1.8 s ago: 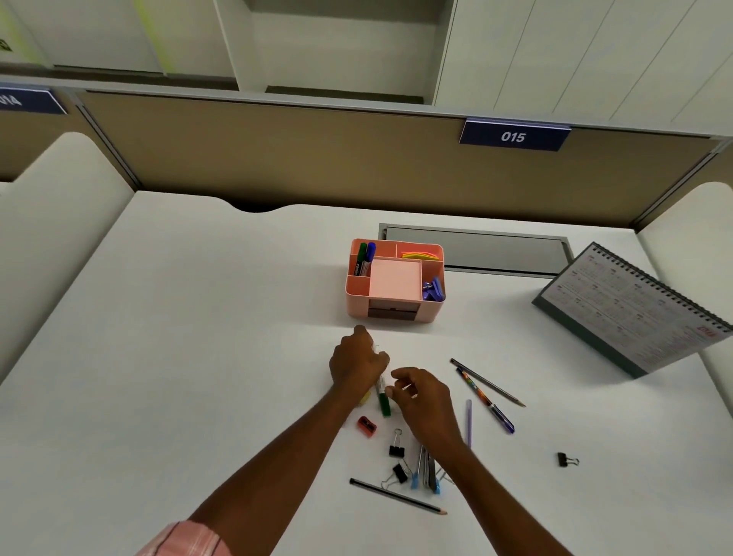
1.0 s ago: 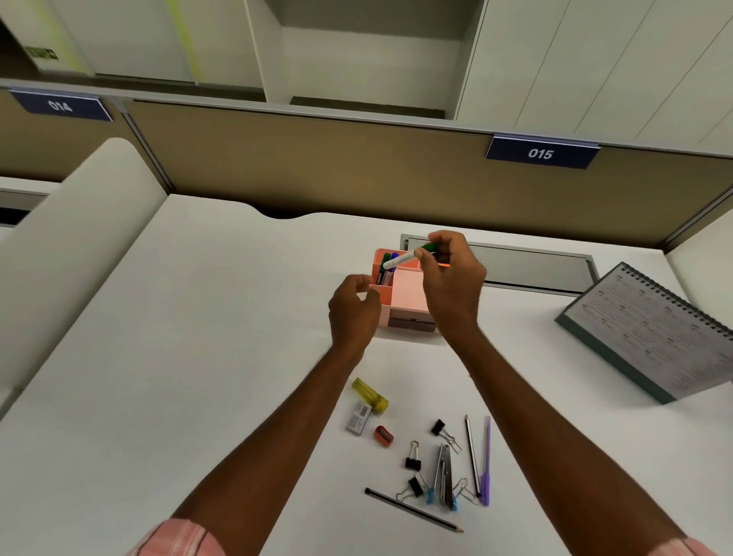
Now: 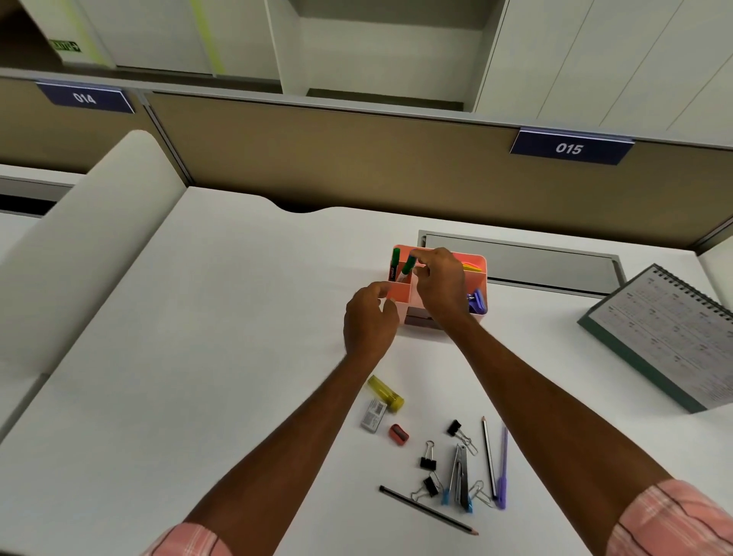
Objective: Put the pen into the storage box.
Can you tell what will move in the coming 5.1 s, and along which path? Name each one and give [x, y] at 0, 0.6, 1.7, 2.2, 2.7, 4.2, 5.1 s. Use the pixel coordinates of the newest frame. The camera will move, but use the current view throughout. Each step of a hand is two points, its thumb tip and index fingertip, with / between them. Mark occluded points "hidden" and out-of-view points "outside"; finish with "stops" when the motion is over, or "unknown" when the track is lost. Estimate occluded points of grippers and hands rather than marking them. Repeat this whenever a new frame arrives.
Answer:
small blue and metal stapler: [458, 478] [458, 478] [482, 459] [466, 365] [454, 239] hidden [434, 259]
left hand: [390, 298]/[387, 282] [436, 396]/[441, 380] [474, 431]/[462, 418] [455, 346]/[453, 354] [454, 338]/[439, 295] [440, 349]/[433, 299] [436, 346]/[441, 320]
right hand: [422, 267]/[419, 249] [445, 391]/[441, 375] [469, 469]/[478, 435] [463, 386]/[471, 347] [447, 248]/[457, 220] [426, 265]/[420, 258] [455, 364]/[458, 337]

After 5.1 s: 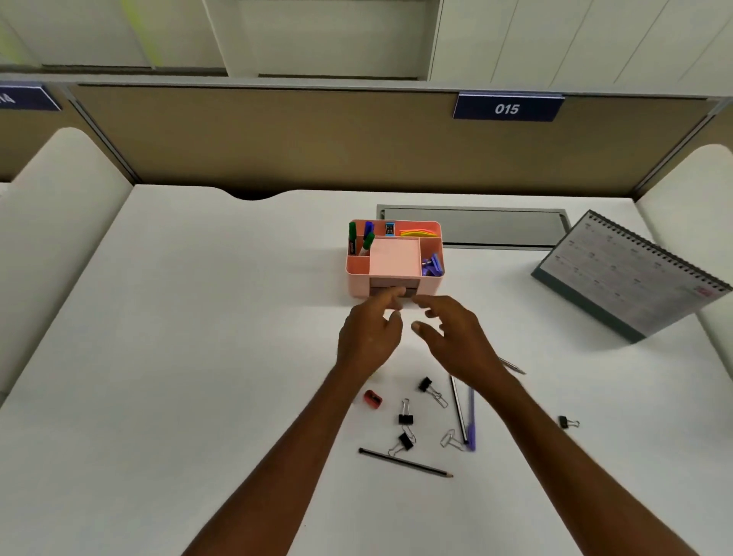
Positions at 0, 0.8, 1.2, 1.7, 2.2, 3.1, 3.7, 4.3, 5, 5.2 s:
white and blue eraser: hidden [350, 390] [389, 375] [390, 327] [411, 242] hidden hidden hidden hidden hidden
left hand: [397, 310]/[399, 286] [354, 395]/[344, 382] [380, 380]/[382, 366] [385, 331]/[389, 323] [406, 311]/[399, 297] [412, 353]/[416, 319] [411, 351]/[415, 317] [412, 349]/[417, 322] [420, 390]/[417, 367] [424, 381]/[421, 369]
right hand: [415, 325]/[416, 299] [409, 416]/[402, 394] [401, 380]/[394, 354] [399, 321]/[393, 305] [411, 243]/[408, 230] [389, 233]/[376, 228] [399, 227]/[375, 221] [441, 292]/[436, 282] [458, 415]/[459, 397] [468, 410]/[464, 405]

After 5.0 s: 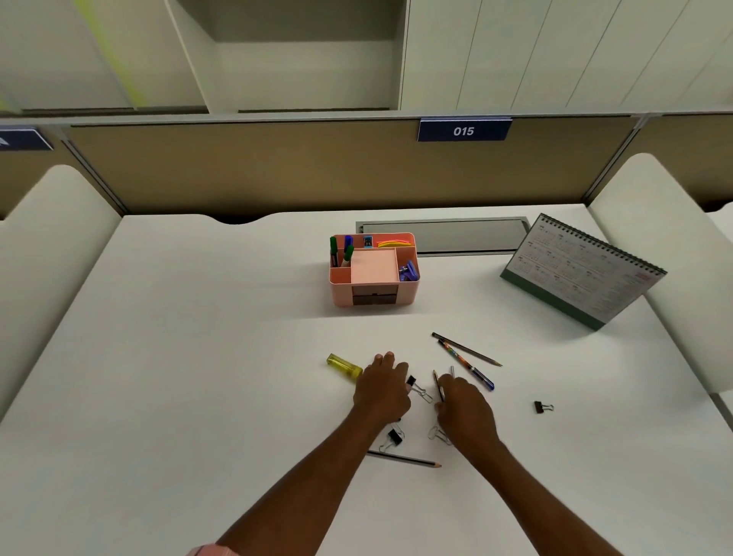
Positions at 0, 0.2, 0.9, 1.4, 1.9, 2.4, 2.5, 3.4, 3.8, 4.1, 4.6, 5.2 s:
black and silver striped pencil: [440, 391] [439, 392] [415, 375] [397, 331] [334, 258] [338, 267] stops
dark gray pencil: [466, 350] [466, 350] [466, 350] [466, 350] [470, 348] [469, 348] [471, 346] [429, 313] [414, 340] [382, 318] [336, 264] [333, 268]
left hand: [404, 386]/[401, 366] [407, 376]/[404, 366] [406, 351]/[407, 350] [379, 309]/[377, 309] [324, 242]/[320, 241] [331, 249]/[327, 251] [330, 251]/[326, 254] [400, 304]/[396, 288] [414, 324]/[409, 316] [377, 305]/[369, 294] [319, 249]/[312, 242] [327, 259]/[321, 259]
right hand: [441, 406]/[441, 390] [449, 400]/[446, 396] [417, 390]/[417, 379] [443, 353]/[445, 352] [506, 361]/[499, 360] [505, 358]/[501, 361] [507, 357]/[504, 357] [444, 307]/[441, 301] [412, 317]/[409, 309] [404, 398]/[405, 396] [460, 518]/[443, 493] [427, 444]/[425, 442]

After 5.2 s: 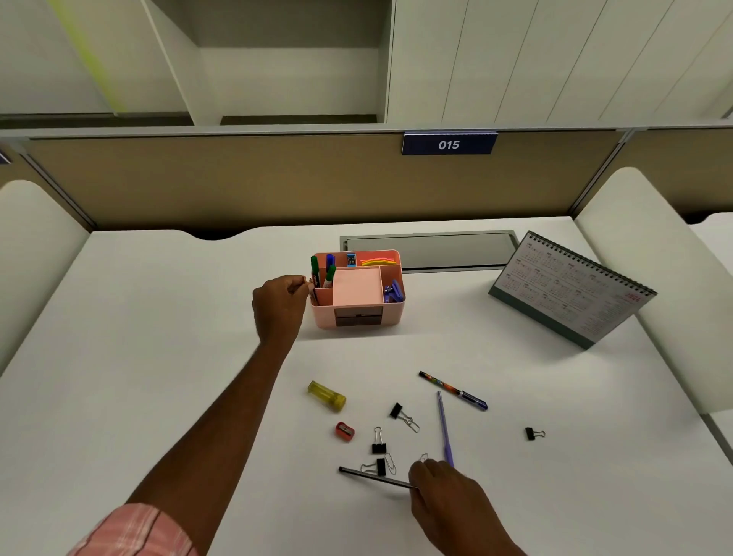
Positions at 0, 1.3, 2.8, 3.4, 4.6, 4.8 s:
black striped pencil: [387, 480] [367, 370] [311, 285] [312, 284] hidden hidden
yellow glue stick: [326, 394] [326, 394] [326, 394] [323, 392] [340, 284] [338, 282]
left hand: [307, 282]/[301, 281] [370, 376]/[370, 347] [307, 283]/[300, 283] [302, 294]/[299, 296] [372, 430]/[346, 410] [368, 439]/[348, 416]
right hand: [414, 483]/[412, 479] [372, 368]/[371, 356] [362, 396]/[359, 393] [333, 409]/[335, 389] [343, 284]/[349, 278] [339, 284]/[345, 281]

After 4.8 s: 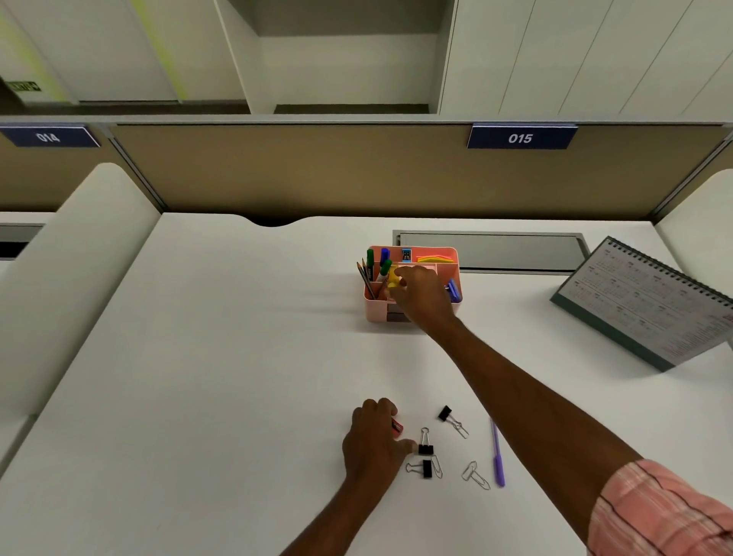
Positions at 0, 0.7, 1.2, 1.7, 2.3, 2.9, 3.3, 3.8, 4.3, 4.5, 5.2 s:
red pencil sharpener: [396, 426] [398, 413] [415, 339] [415, 285] [409, 283] [404, 275] stops
left hand: [416, 439]/[396, 413] [404, 418]/[398, 392] [426, 352]/[409, 317] [427, 332]/[412, 307] [398, 369]/[400, 350] [392, 381]/[395, 363] [390, 391]/[394, 373] [384, 392]/[390, 378] [445, 415]/[453, 402] [464, 434]/[472, 418] [497, 461]/[515, 445]
right hand: [395, 280]/[401, 276] [408, 299]/[411, 281] [417, 343]/[419, 339] [413, 280]/[420, 280] [412, 275]/[419, 269] [410, 265]/[416, 261] [409, 257]/[413, 259] [422, 264]/[424, 266] [480, 386]/[480, 384] [495, 447]/[497, 446] [503, 469]/[505, 474]

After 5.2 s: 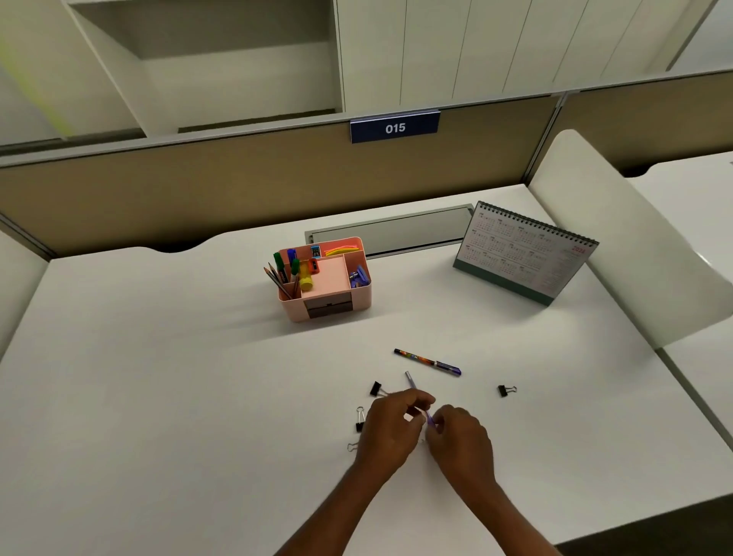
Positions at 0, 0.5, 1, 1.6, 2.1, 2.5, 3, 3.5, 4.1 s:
purple pen: [420, 401] [430, 394] [386, 339] [340, 245] [341, 242] [342, 245] [343, 248] stops
multicolored pen with blue cap: [427, 362] [427, 362] [427, 361] [432, 363] [433, 365] [432, 368] [432, 356] [408, 269] [366, 246]
left hand: [420, 416]/[432, 397] [439, 396]/[442, 373] [384, 330]/[382, 313] [333, 231]/[329, 222] [341, 235]/[338, 228] [341, 238]/[339, 231] [341, 238]/[338, 230] [336, 243]/[329, 234] [336, 352]/[328, 334]
right hand: [430, 422]/[432, 426] [432, 391]/[435, 389] [436, 362]/[436, 354] [451, 366]/[447, 365] [453, 366]/[447, 364] [455, 370]/[446, 366] [449, 354]/[441, 346] [419, 256]/[418, 244] [368, 230]/[366, 226]

